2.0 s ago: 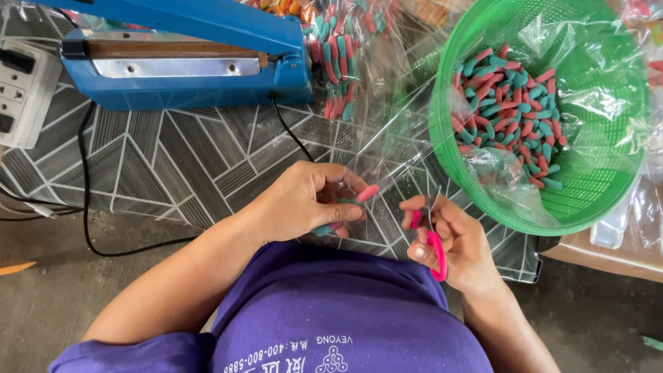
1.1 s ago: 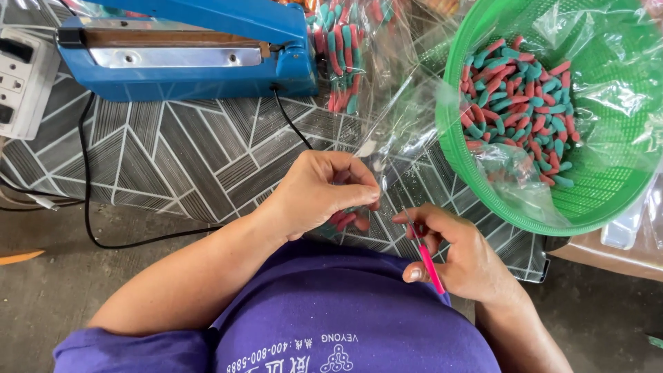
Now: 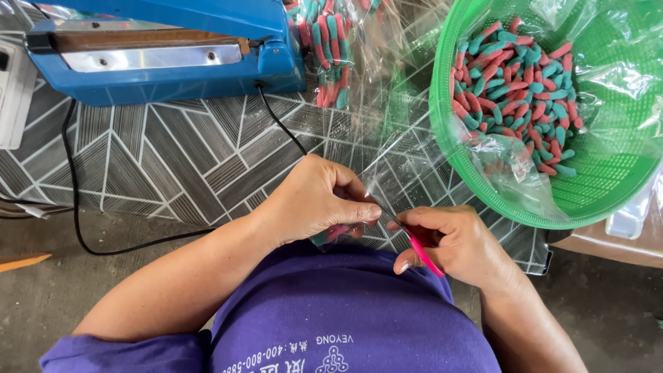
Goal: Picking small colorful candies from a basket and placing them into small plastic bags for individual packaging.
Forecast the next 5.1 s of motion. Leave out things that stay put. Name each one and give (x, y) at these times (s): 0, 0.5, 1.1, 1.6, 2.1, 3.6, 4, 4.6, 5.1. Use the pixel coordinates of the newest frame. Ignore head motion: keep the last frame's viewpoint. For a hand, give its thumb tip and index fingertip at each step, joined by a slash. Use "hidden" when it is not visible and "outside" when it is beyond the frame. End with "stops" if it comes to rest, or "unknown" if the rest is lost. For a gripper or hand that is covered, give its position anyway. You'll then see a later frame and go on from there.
pink-handled scissors: (410, 236) (405, 234) (408, 207) (406, 183) (411, 179) stops
small clear bag filled with candies: (347, 220) (350, 221) (331, 204) (325, 175) (372, 196) (391, 206) (391, 212) (400, 222) (400, 224)
empty clear plastic bag: (399, 150) (428, 159) (367, 143) stops
left hand: (376, 216)/(370, 207) (382, 219)/(375, 212) (360, 184)/(359, 179) (341, 160)/(333, 117) (382, 227)/(377, 134) (377, 220)/(390, 203) (390, 226)/(401, 207) (394, 239)/(407, 208) (394, 237)/(396, 214)
right hand: (392, 272)/(394, 230) (375, 261)/(374, 220) (383, 224)/(395, 193) (405, 202)/(417, 189) (390, 198)/(392, 189) (451, 202)/(446, 193) (432, 215)/(433, 205) (440, 230)/(435, 224) (464, 218)/(440, 212)

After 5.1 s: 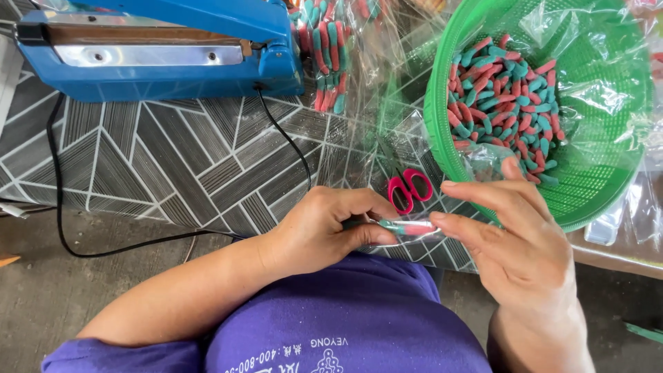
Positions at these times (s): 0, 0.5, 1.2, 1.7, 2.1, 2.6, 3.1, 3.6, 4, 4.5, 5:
small clear bag filled with candies: (399, 227) (407, 231) (401, 237) (395, 241) (389, 228) (391, 233) (389, 253) (390, 222) (397, 213) (399, 200) (406, 202)
left hand: (393, 240)/(395, 218) (399, 236)/(401, 222) (404, 248)/(415, 228) (397, 250)/(420, 221) (374, 252)/(394, 215) (375, 253)/(405, 220) (372, 262)/(399, 239) (388, 248)/(408, 210) (409, 234)/(411, 196) (398, 219)/(411, 191) (397, 212)/(407, 186)
right hand: (461, 223)/(438, 216) (462, 233)/(431, 230) (425, 256)/(424, 243) (419, 255)/(410, 242) (434, 243)/(427, 227) (435, 241)/(430, 230) (423, 266)/(424, 254) (418, 243)/(420, 222) (420, 203)/(399, 214) (442, 204)/(436, 190) (428, 211)/(443, 203)

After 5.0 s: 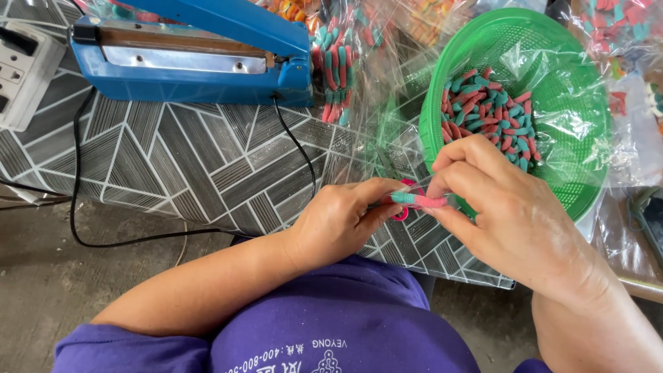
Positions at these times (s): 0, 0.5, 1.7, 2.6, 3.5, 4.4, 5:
small clear bag filled with candies: (404, 199) (394, 192) (401, 203) (414, 193) (403, 196) (395, 202) (356, 211)
left hand: (395, 209)/(405, 186) (385, 200)/(393, 184) (401, 222)/(417, 196) (414, 216)/(423, 188) (418, 210)/(425, 178) (408, 224)/(387, 208) (375, 208)/(374, 206)
right hand: (424, 204)/(437, 199) (474, 202)/(473, 194) (436, 189)/(440, 191) (419, 161)/(417, 159) (425, 198)/(421, 188) (411, 186)/(397, 183) (429, 194)/(429, 183)

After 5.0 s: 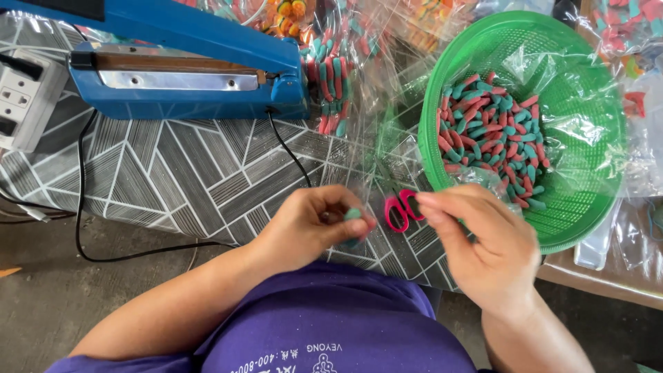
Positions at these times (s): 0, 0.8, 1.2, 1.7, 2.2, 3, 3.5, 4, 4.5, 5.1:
small clear bag filled with candies: (355, 223) (363, 99) (362, 108) stops
empty clear plastic bag: (358, 165) (358, 165) (358, 175) (380, 209) (400, 221) (448, 222) (400, 138) (393, 138) (400, 136) (403, 134)
handful of pink and teal gummy candies: hidden hidden hidden hidden hidden hidden hidden (504, 123) (526, 154) (520, 140)
left hand: (368, 225)/(368, 222) (355, 120)/(363, 110) (329, 174)/(326, 176) (345, 209)/(353, 226) (366, 222)/(378, 236) (424, 200)/(423, 206) (394, 104)/(403, 115) (391, 113)/(398, 124) (398, 114)/(400, 123) (397, 117)/(399, 122)
right hand: (422, 212)/(421, 200) (407, 272)/(419, 277) (399, 265)/(389, 236) (432, 266)/(395, 194) (436, 238)/(421, 197) (622, 188)/(610, 194) (490, 157)/(493, 141) (501, 130)/(505, 122) (528, 158)/(525, 148) (524, 143)/(526, 143)

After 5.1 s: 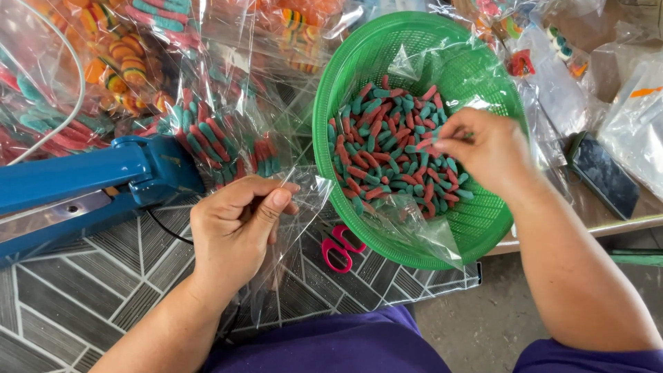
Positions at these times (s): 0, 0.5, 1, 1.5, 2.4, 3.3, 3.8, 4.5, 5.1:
handful of pink and teal gummy candies: (431, 143) (427, 141) (363, 154) (376, 172) (382, 158) (396, 160) (406, 159) (414, 160) (412, 161)
right hand: (436, 146)/(437, 145) (437, 150)/(436, 136) (375, 157)/(369, 152) (378, 185)/(381, 169) (384, 177)/(382, 155) (389, 170)/(396, 156) (406, 167)/(403, 151) (422, 169)/(412, 149) (421, 166)/(417, 146)

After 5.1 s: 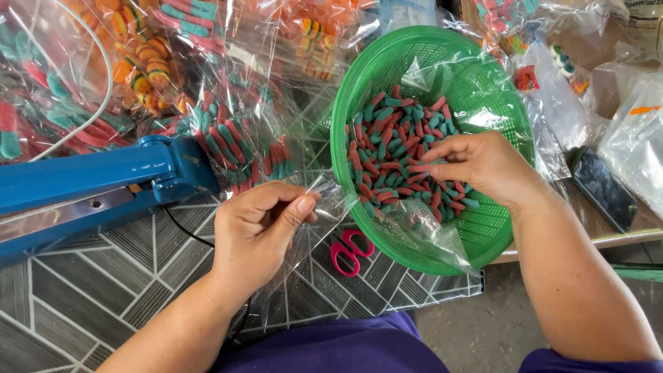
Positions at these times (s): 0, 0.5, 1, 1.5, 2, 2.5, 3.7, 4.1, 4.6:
empty clear plastic bag: (309, 228) (306, 236) (310, 241) (312, 240) (308, 237) (311, 241) (316, 235) stops
handful of pink and teal gummy candies: (423, 169) (436, 163) (374, 189) (375, 191) (368, 206) (378, 198) (366, 212) (367, 205) (362, 215)
left hand: (311, 195)/(319, 201) (310, 206)/(324, 207) (311, 214)/(325, 206) (316, 221)/(323, 206) (316, 218)/(321, 201) (321, 228)/(325, 204) (327, 224)/(329, 200) (335, 231)/(335, 199) (328, 224)/(337, 201)
right hand: (431, 174)/(427, 154) (450, 175)/(443, 148) (396, 205)/(391, 174) (395, 201)/(378, 172) (386, 219)/(373, 201) (397, 194)/(372, 178) (386, 214)/(374, 205) (374, 214)/(360, 196) (376, 214)/(352, 209)

